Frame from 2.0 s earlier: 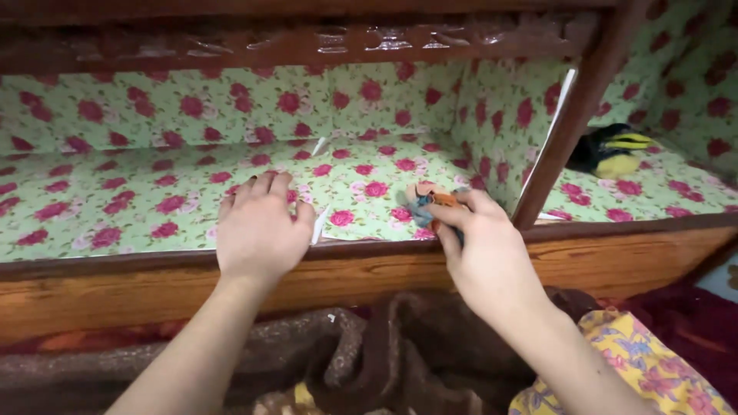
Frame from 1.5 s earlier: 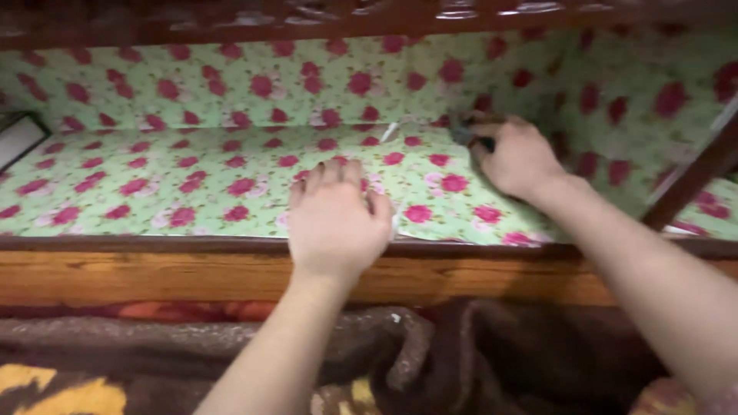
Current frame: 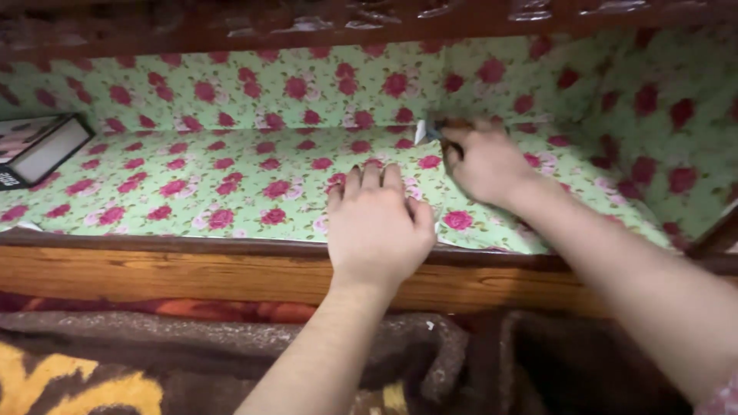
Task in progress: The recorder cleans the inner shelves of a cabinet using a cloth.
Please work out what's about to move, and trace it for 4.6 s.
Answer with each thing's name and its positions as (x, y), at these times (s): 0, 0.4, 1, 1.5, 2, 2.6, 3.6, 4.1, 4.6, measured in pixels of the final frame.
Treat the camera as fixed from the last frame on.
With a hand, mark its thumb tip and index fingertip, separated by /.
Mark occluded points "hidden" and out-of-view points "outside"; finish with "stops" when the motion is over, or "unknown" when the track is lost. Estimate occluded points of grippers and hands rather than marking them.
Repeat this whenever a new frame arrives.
blue and orange cloth: (447, 130) (476, 203) (613, 228) (614, 231) (594, 191) (554, 124) (559, 130) (560, 151) (546, 215)
left hand: (413, 202)/(384, 171) (414, 185)/(394, 161) (418, 195)/(403, 158) (450, 164)/(430, 139) (450, 170)/(431, 136) (458, 179)/(442, 147) (448, 177)/(435, 147) (441, 171)/(436, 147) (420, 174)/(414, 166)
right hand: (450, 152)/(446, 133) (463, 241)/(453, 210) (620, 264)/(604, 231) (611, 268)/(603, 235) (591, 228)/(587, 191) (548, 157)/(554, 128) (537, 160)/(559, 121) (545, 185)/(560, 158) (546, 254)/(531, 215)

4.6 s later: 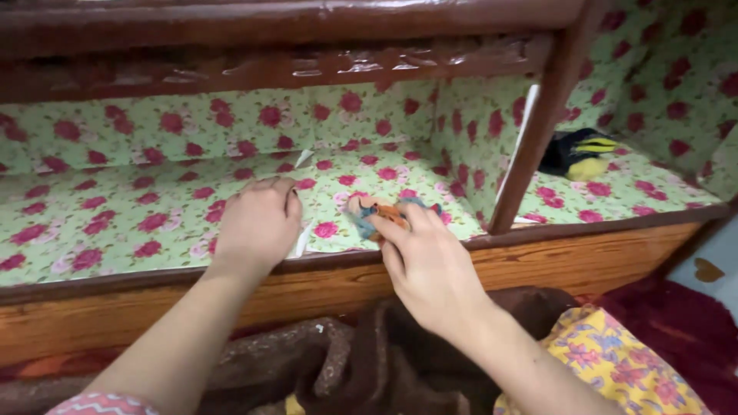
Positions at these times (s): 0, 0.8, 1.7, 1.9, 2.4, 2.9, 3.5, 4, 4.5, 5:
blue and orange cloth: (384, 216) (338, 160) (425, 215) (430, 212) (423, 214) (415, 162) (404, 173) (391, 218) (363, 151) (348, 207)
left hand: (293, 196)/(290, 190) (284, 198)/(281, 202) (289, 200)/(283, 203) (291, 201)/(283, 201) (280, 202)/(281, 202) (282, 201)/(283, 205) (274, 200)/(278, 206) stops
right hand: (387, 246)/(375, 217) (337, 183)/(336, 159) (428, 241)/(424, 227) (428, 237)/(426, 224) (430, 233)/(424, 227) (433, 185)/(420, 165) (413, 190)/(406, 179) (394, 239)/(390, 224) (366, 168)/(365, 151) (358, 227)/(347, 213)

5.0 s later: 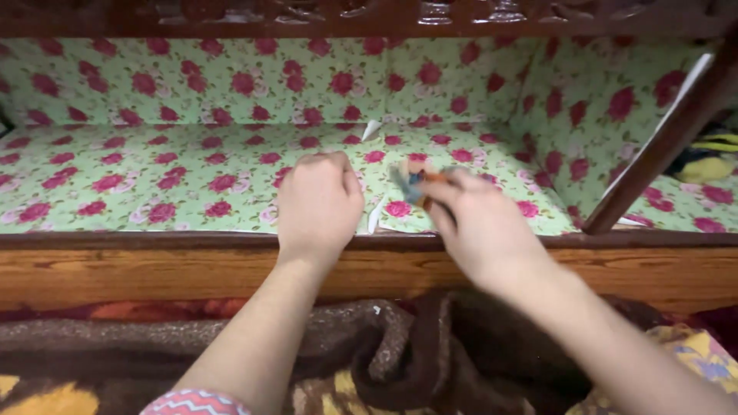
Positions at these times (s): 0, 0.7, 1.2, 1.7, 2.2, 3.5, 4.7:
blue and orange cloth: (421, 183) (393, 125) (405, 152) (418, 229) (493, 216) (483, 133) (481, 202)
left hand: (344, 170)/(341, 177) (342, 178)/(337, 183) (347, 170)/(335, 171) (357, 181)/(331, 156) (369, 190)/(331, 149) (347, 175)/(337, 175) (357, 222)/(334, 183)
right hand: (431, 207)/(418, 190) (399, 139)/(396, 131) (411, 179)/(400, 163) (415, 265)/(403, 236) (490, 247)/(486, 221) (478, 155)/(477, 136) (486, 230)/(477, 207)

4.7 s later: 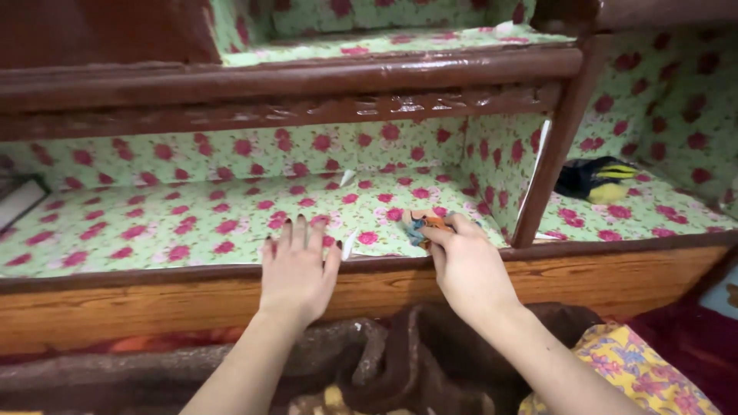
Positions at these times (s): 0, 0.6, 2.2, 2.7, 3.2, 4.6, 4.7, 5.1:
blue and orange cloth: (427, 226) (424, 196) (482, 188) (431, 215) (212, 234) (263, 247) (263, 243) (299, 179)
left hand: (334, 249)/(316, 219) (357, 288)/(321, 243) (362, 291)/(358, 252) (295, 304)/(291, 255) (179, 245)/(172, 217) (163, 241)/(158, 214) stops
right hand: (432, 247)/(425, 230) (439, 225)/(425, 206) (484, 214)/(486, 196) (432, 229)/(434, 207) (223, 250)/(212, 235) (262, 274)/(265, 250) (264, 266)/(266, 246) (303, 198)/(309, 184)

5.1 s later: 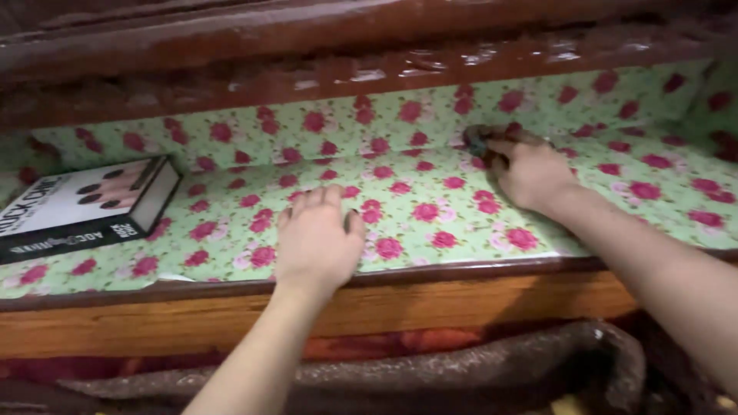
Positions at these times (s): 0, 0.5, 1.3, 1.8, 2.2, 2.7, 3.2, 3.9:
blue and orange cloth: (487, 139) (511, 224) (437, 155) (443, 213) (439, 247) (389, 173) (387, 181) (460, 245)
left hand: (354, 216)/(334, 190) (357, 218)/(337, 188) (359, 218)/(339, 192) (357, 216)/(339, 189) (359, 217)/(340, 191) (356, 219)/(337, 195) (355, 216)/(337, 192) (356, 235)/(337, 203)
right hand: (497, 163)/(493, 146) (503, 238)/(492, 217) (459, 162)/(449, 154) (455, 220)/(444, 207) (447, 245)/(435, 230) (416, 175)/(409, 168) (417, 189)/(413, 180) (441, 240)/(430, 214)

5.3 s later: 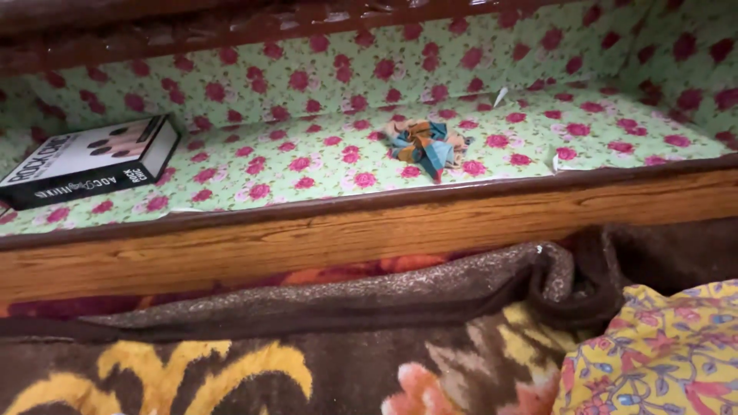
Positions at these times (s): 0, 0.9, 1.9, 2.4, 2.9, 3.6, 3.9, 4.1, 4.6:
blue and orange cloth: (427, 146) (427, 146) (427, 146) (427, 146) (427, 146) (407, 128) (458, 107) (465, 120) (482, 187)

